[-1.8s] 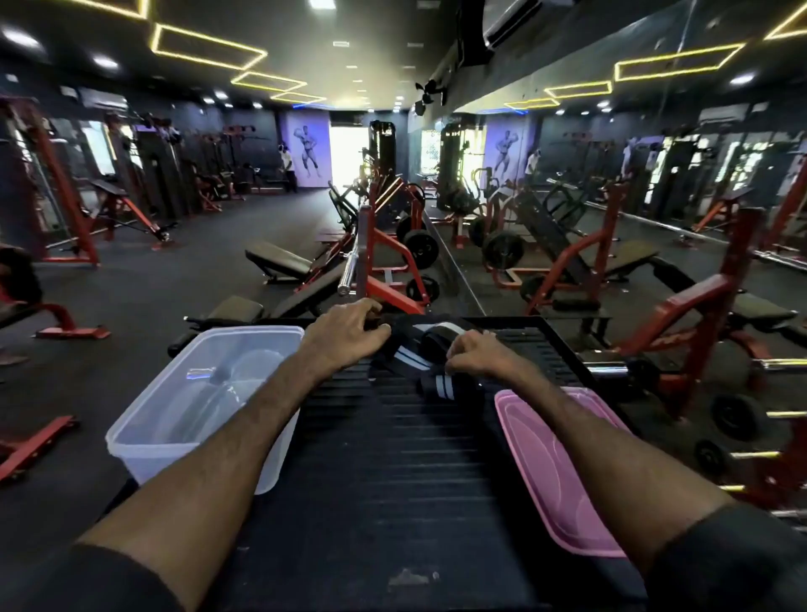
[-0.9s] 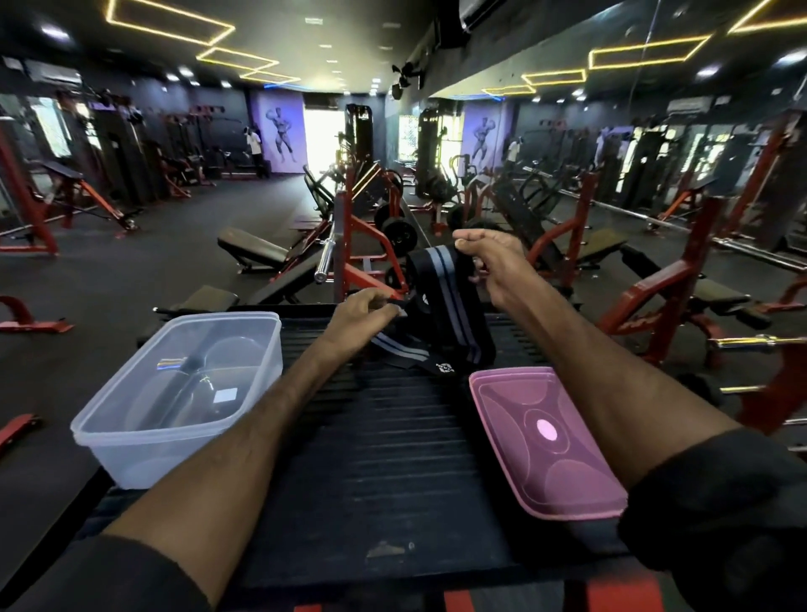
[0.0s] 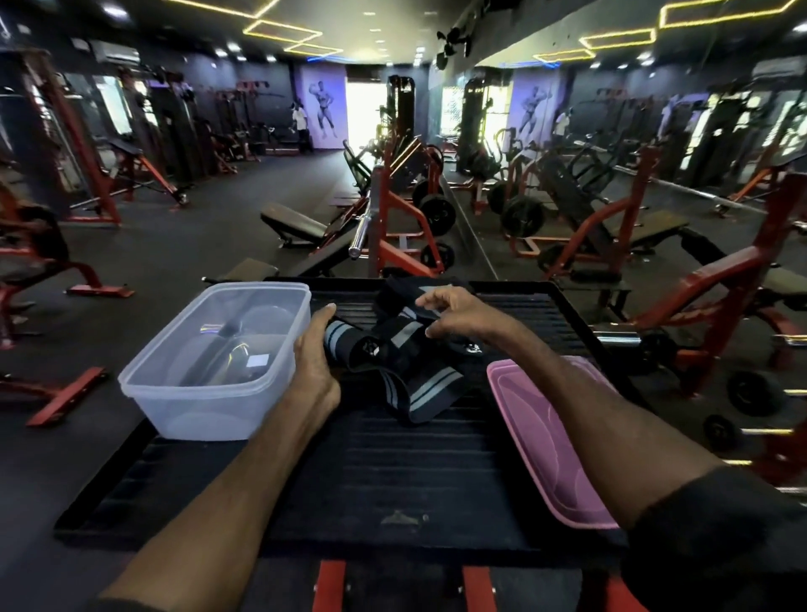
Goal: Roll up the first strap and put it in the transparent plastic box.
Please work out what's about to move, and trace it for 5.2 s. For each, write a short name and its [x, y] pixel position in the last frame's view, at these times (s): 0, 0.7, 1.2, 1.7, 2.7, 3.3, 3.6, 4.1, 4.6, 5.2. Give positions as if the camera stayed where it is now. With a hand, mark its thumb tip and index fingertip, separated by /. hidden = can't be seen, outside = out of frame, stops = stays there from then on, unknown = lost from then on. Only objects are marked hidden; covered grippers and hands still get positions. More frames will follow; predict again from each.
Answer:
black wrist wrap with two grey stripes: [422, 315] [422, 315] [422, 315] [422, 315] [422, 315] [419, 318] [434, 305] [469, 229] [511, 267] [541, 336]
black wrist wrap with two grey stripes: [397, 368] [384, 375] [439, 355] [428, 338] [404, 325] [400, 350] [415, 372] [415, 372] [415, 372] [430, 370]
black strap with small label: hidden hidden [424, 313] [487, 284] [520, 322] stops
black strap with one grey stripe: [437, 288] [437, 288] [437, 288] [437, 288] [437, 288] [437, 288] [437, 288] [440, 291] [434, 311] [434, 311]
left hand: [341, 303]/[351, 315] [334, 311]/[358, 314] [362, 294]/[388, 298] [350, 249]/[358, 267] [338, 312]/[346, 316] [348, 334]/[354, 349] [346, 309]/[346, 295] [434, 296]/[415, 279] [522, 367]/[516, 368] [439, 389]/[408, 331]
right hand: [429, 336]/[418, 310] [384, 367]/[371, 362] [435, 315]/[441, 311] [534, 254]/[548, 252] [441, 327]/[443, 319] [422, 333]/[437, 322] [428, 309]/[438, 303] [474, 188]/[477, 188] [517, 202]/[525, 202] [542, 241]/[562, 250]

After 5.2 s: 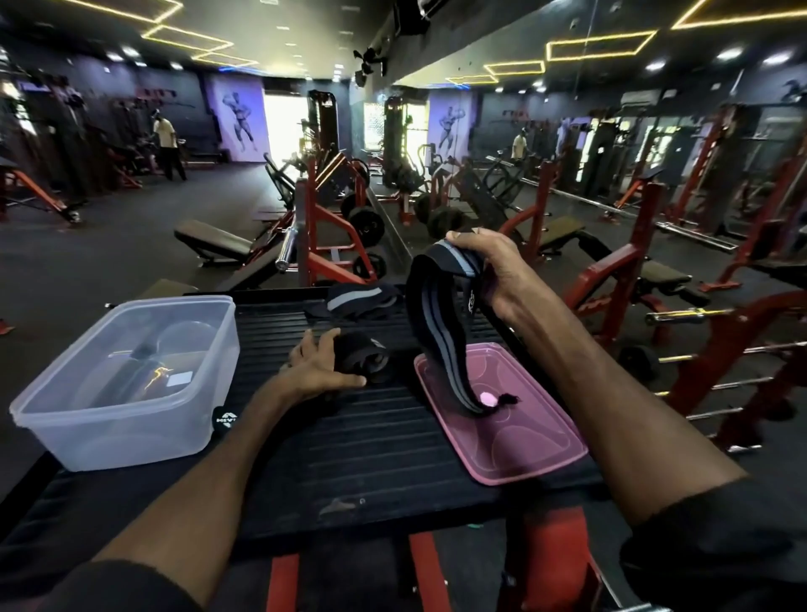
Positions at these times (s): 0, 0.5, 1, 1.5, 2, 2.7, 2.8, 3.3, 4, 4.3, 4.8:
black wrist wrap with two grey stripes: [441, 315] [402, 340] [380, 345] [406, 341] [404, 347] [415, 326] [402, 326] [375, 297] [404, 262] [412, 314] [416, 414]
black wrist wrap with two grey stripes: [353, 357] [321, 368] [310, 394] [288, 407] stops
left hand: [370, 382]/[338, 333] [327, 377]/[304, 351] [302, 418]/[294, 395] [391, 338]/[374, 300] [455, 397]/[436, 368] [402, 284]/[407, 279] [386, 270]/[400, 265] [362, 220]/[397, 227] [408, 229]/[408, 219] [414, 299]/[419, 285] [403, 328]/[401, 322]
right hand: [445, 239]/[462, 245] [413, 265]/[419, 271] [373, 305]/[372, 301] [398, 303]/[392, 298] [433, 317]/[452, 314] [442, 300]/[431, 280] [432, 284]/[418, 258] [374, 230]/[379, 222] [403, 81]/[415, 73] [417, 171]/[422, 157] [425, 327]/[427, 317]

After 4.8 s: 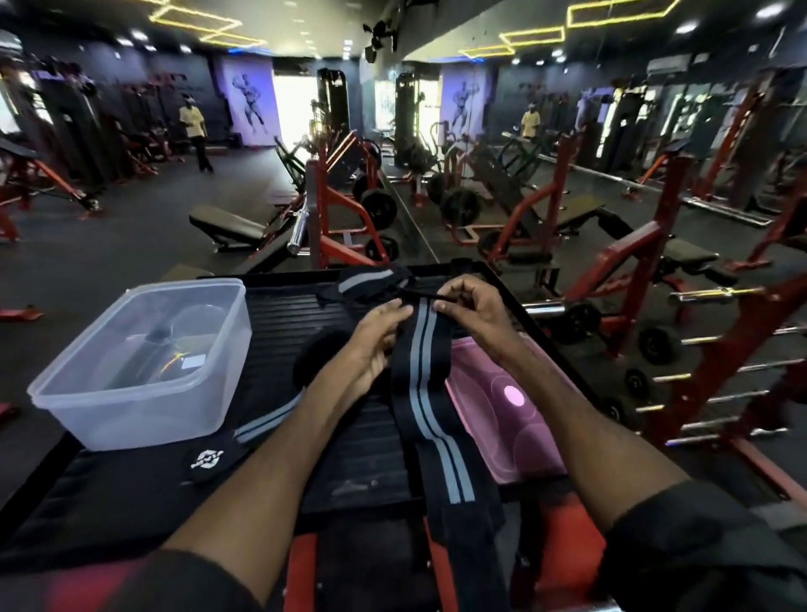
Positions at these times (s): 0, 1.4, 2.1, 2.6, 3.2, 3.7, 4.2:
black wrist wrap with two grey stripes: [429, 397] [432, 424] [434, 423] [435, 426] [430, 421] [434, 428] [435, 427]
left hand: [415, 311]/[413, 305] [417, 340]/[414, 321] [426, 346]/[421, 315] [417, 325]/[419, 313] [423, 348]/[412, 329] [421, 371]/[408, 343] [418, 360]/[412, 348]
right hand: [438, 309]/[440, 299] [429, 333]/[424, 320] [432, 318]/[428, 330] [429, 337]/[426, 326] [424, 379]/[418, 328] [418, 348]/[413, 339] [423, 359]/[421, 343]

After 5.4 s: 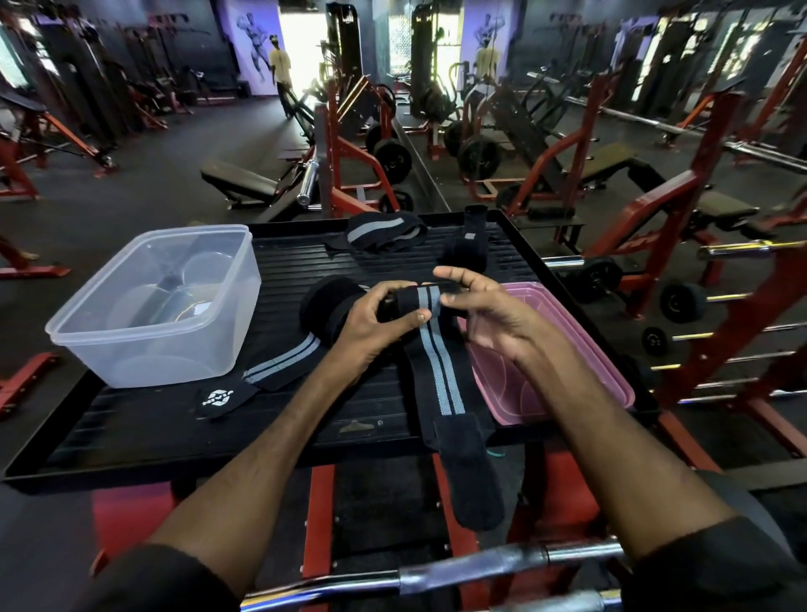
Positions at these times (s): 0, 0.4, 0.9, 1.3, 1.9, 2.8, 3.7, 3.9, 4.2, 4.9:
black wrist wrap with two grey stripes: [440, 366] [438, 351] [427, 336] [425, 324] [432, 326] [418, 313] [417, 319] [424, 310] [423, 299] [405, 340]
left hand: [426, 315]/[418, 292] [428, 313]/[419, 277] [432, 305]/[417, 286] [437, 322]/[417, 279] [426, 307]/[421, 298] [418, 294]/[418, 288] [431, 343]/[417, 292] [431, 338]/[421, 299] [435, 327]/[415, 279] [412, 360]/[414, 298]
right hand: [438, 301]/[433, 273] [438, 283]/[424, 292] [433, 332]/[427, 286] [436, 282]/[419, 293] [441, 333]/[427, 281] [417, 299]/[420, 285] [425, 309]/[425, 287] [435, 315]/[438, 275] [442, 333]/[428, 271] [413, 373]/[402, 329]

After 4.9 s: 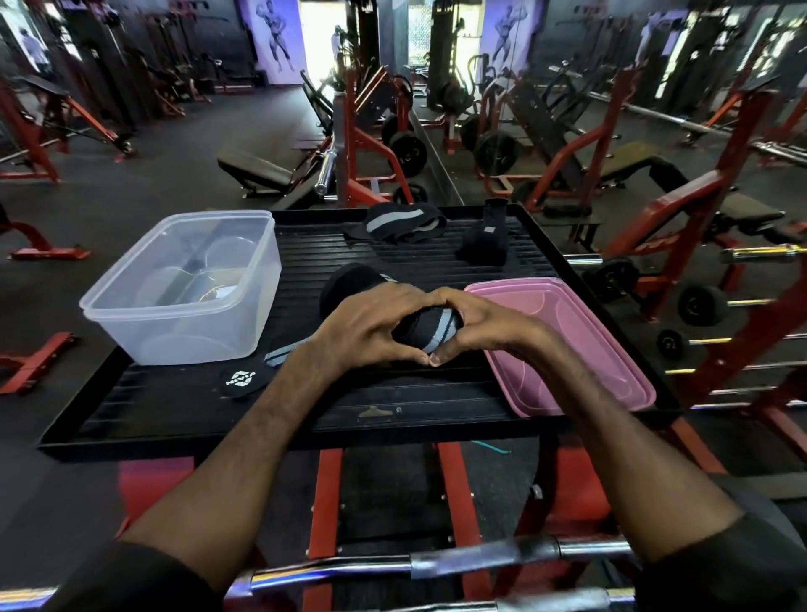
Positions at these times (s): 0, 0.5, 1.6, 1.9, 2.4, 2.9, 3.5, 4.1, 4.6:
black wrist wrap with two grey stripes: [343, 293] [351, 305] [344, 256] [337, 260] [292, 311] [306, 308] [322, 320] [325, 311] [337, 307]
left hand: [434, 349]/[436, 287] [346, 302]/[347, 273] [353, 304]/[351, 293] [350, 291]/[335, 300] [315, 275]/[306, 251] [350, 270]/[342, 241] [346, 240]/[338, 226] [355, 257]/[345, 236] [344, 264]/[340, 244]
right hand: [433, 362]/[422, 318] [425, 362]/[441, 313] [379, 217]/[378, 219] [388, 216]/[399, 205] [347, 285]/[349, 243] [337, 275]/[335, 249] [369, 204]/[364, 179] [350, 247]/[349, 234] [363, 266]/[352, 240]

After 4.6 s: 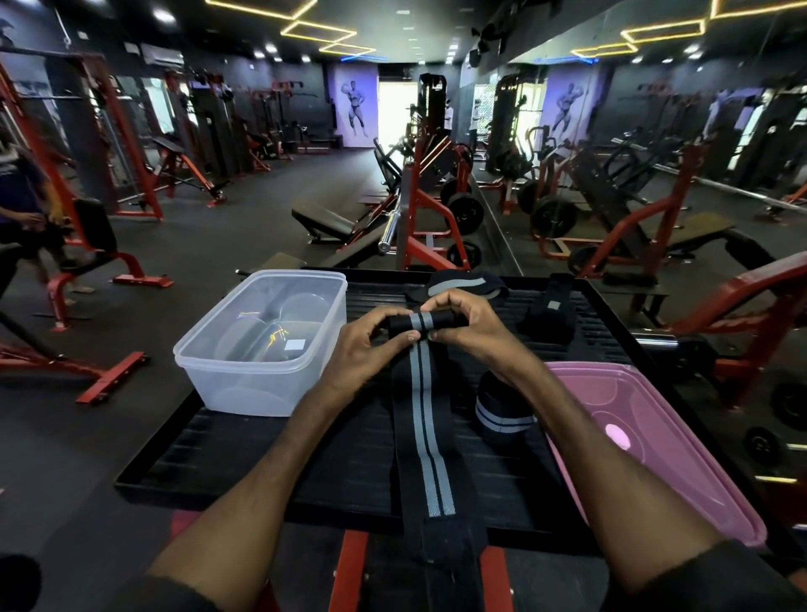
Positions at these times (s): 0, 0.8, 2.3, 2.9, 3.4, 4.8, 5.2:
black wrist wrap with two grey stripes: [426, 410] [429, 431] [405, 456] [401, 468] [404, 465] [408, 449] [412, 432]
left hand: [413, 337]/[410, 316] [420, 332]/[408, 312] [406, 390]/[390, 362] [401, 384]/[397, 364] [396, 412]/[389, 378] [395, 406]/[390, 363] [406, 407]/[404, 383]
right hand: [430, 340]/[422, 313] [420, 335]/[411, 328] [404, 357]/[399, 339] [405, 376]/[402, 369] [406, 384]/[405, 366] [414, 368]/[401, 372] [415, 424]/[408, 375]

